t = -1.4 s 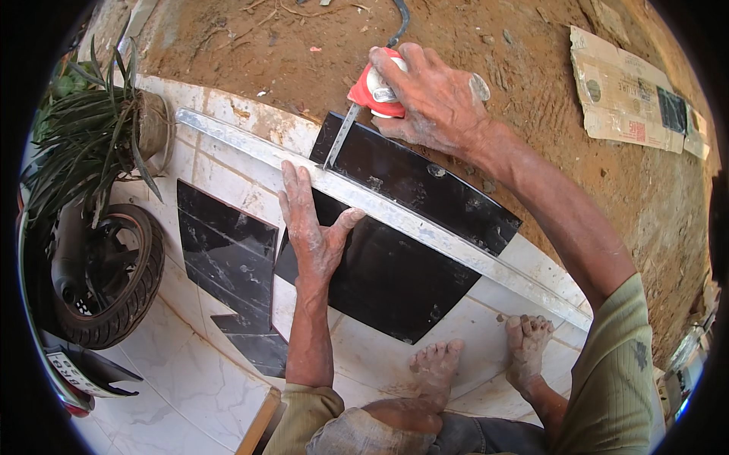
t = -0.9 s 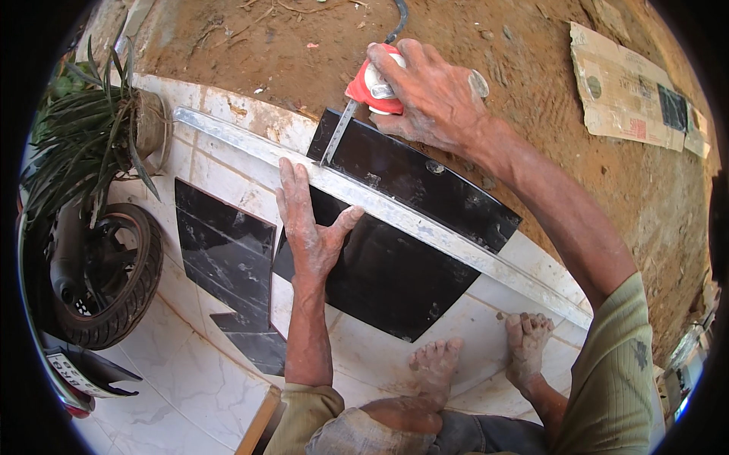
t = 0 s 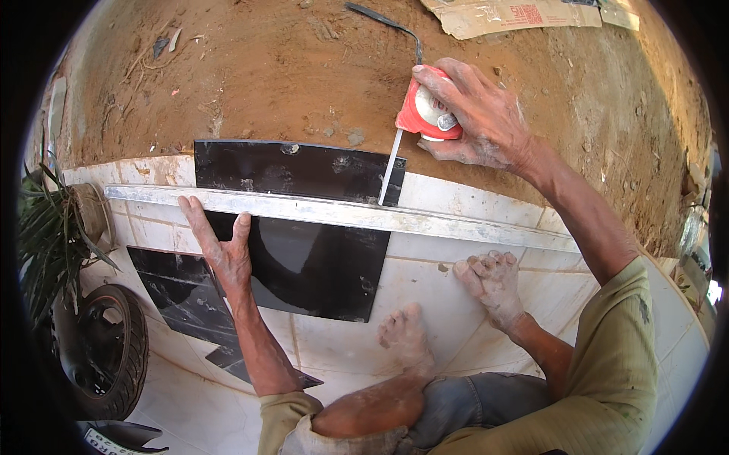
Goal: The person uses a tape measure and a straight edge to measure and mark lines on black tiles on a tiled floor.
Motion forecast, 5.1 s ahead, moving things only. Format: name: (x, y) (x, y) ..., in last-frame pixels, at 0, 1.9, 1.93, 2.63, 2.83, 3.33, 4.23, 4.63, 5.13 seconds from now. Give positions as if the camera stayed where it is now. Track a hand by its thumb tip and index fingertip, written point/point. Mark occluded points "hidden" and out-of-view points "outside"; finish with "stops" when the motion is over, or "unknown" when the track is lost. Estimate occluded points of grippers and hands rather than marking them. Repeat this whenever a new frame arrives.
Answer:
red tape measure: (429, 107) (399, 111) (398, 111) (398, 110) (401, 112) (405, 111) (471, 65) (448, 71) (455, 68)
long metal straight edge: (336, 214) hidden hidden (339, 223) (339, 222) (349, 224) (319, 198) (323, 206) (302, 203)
metal spoon: hidden (490, 96) (489, 96) (491, 96) (492, 98) (496, 97) hidden hidden (300, 144)
right hand: (433, 140)/(418, 76) (403, 134)/(394, 85) (403, 133)/(394, 85) (405, 134)/(394, 83) (406, 137)/(396, 86) (411, 139)/(400, 85) (458, 98)/(466, 26) (428, 43)/(433, 37) (289, 144)/(302, 139)

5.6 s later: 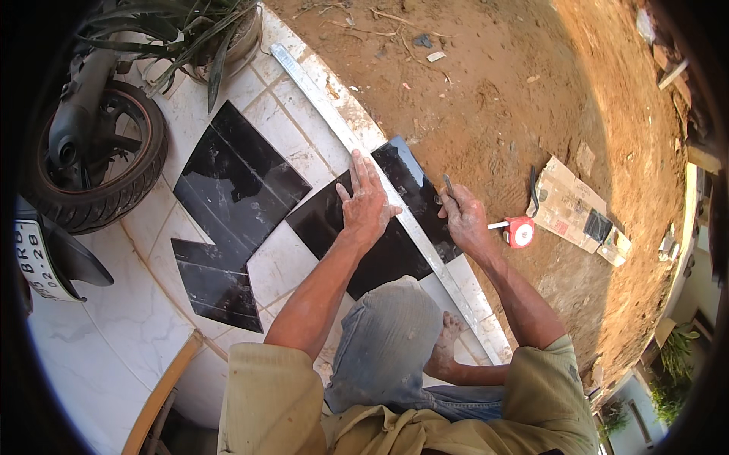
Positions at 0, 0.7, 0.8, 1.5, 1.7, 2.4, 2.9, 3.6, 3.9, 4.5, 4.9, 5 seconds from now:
metal spoon: (449, 187) (392, 163) (428, 180) (414, 174) (389, 155) hidden hidden (426, 192) (375, 153) (426, 231) (423, 200) (422, 191)
right hand: (440, 199)/(442, 193) (403, 172)/(409, 172) (400, 170)/(406, 169) (392, 169)/(396, 160) (400, 169)/(401, 162) (380, 167)/(389, 167) (405, 208)/(410, 205) (437, 215)/(440, 213) (379, 169)/(387, 168) (436, 251)/(440, 250) (461, 254)/(464, 250) (434, 213)/(437, 208)

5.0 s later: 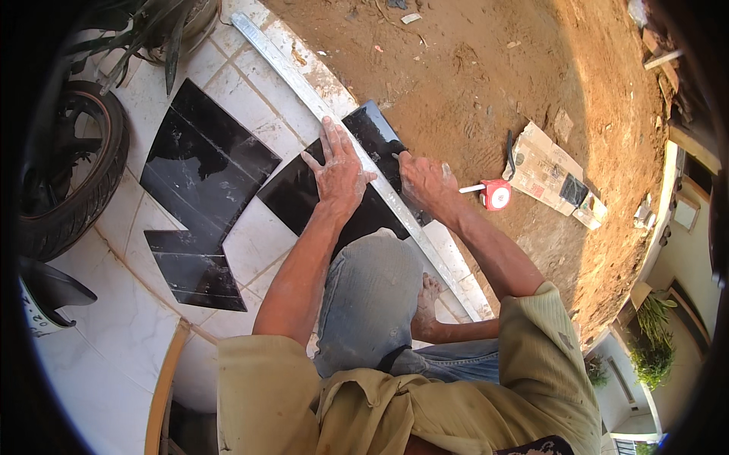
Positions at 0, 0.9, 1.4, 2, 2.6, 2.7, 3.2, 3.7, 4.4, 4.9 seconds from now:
red tape measure: (496, 195) (496, 195) (496, 195) (494, 194) (489, 198) (488, 200) (469, 201) (457, 200) (453, 197) (451, 196)
long metal straight edge: (383, 188) (382, 187) (380, 192) (376, 194) (371, 195) (373, 195) (370, 193) hidden hidden (364, 201)
metal spoon: (398, 157) hidden hidden hidden hidden hidden hidden (531, 243) stops
left hand: (373, 175)/(338, 129) (369, 175)/(336, 128) (363, 170)/(327, 125) (358, 167)/(320, 119) stops
right hand: (409, 178)/(412, 172) (433, 243)/(434, 240) (494, 239)/(493, 236) (481, 206)/(499, 175) (483, 207)/(493, 181) (484, 208)/(492, 182) (466, 211)/(468, 182) (457, 210)/(454, 183) (454, 207)/(450, 181) (450, 204)/(449, 183)

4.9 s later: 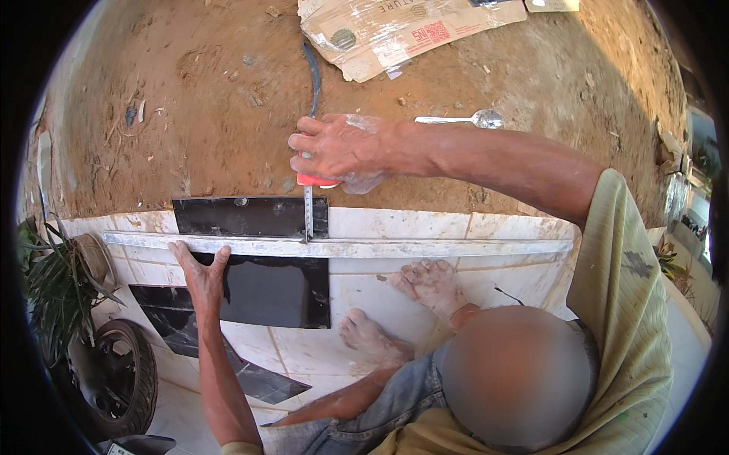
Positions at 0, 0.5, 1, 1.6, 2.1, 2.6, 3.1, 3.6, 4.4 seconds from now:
red tape measure: (318, 177) (318, 178) (323, 176) (337, 147) (427, 109) (450, 107) stops
long metal straight edge: (290, 247) (290, 247) (290, 247) (286, 244) (278, 242) (286, 295) (278, 304) (282, 319) (255, 318)
large black tile: (260, 262) (260, 262) (260, 262) (260, 262) (260, 262) (260, 262) (250, 266) (245, 248) (216, 265)
left hand: (228, 247)/(181, 241) (228, 248)/(180, 242) (231, 246)/(182, 241) (233, 246)/(182, 241) (239, 254)/(227, 228) (261, 309)/(262, 293) (272, 310)/(265, 299) (280, 324)/(277, 321) (285, 324)/(281, 318)
right hand: (349, 175)/(309, 163) (346, 174)/(308, 162) (354, 174)/(310, 162) (369, 157)/(321, 135) (444, 122)/(424, 76) (458, 120)/(450, 71) (310, 194)/(296, 172) (276, 199)/(293, 195) (247, 194)/(265, 185)

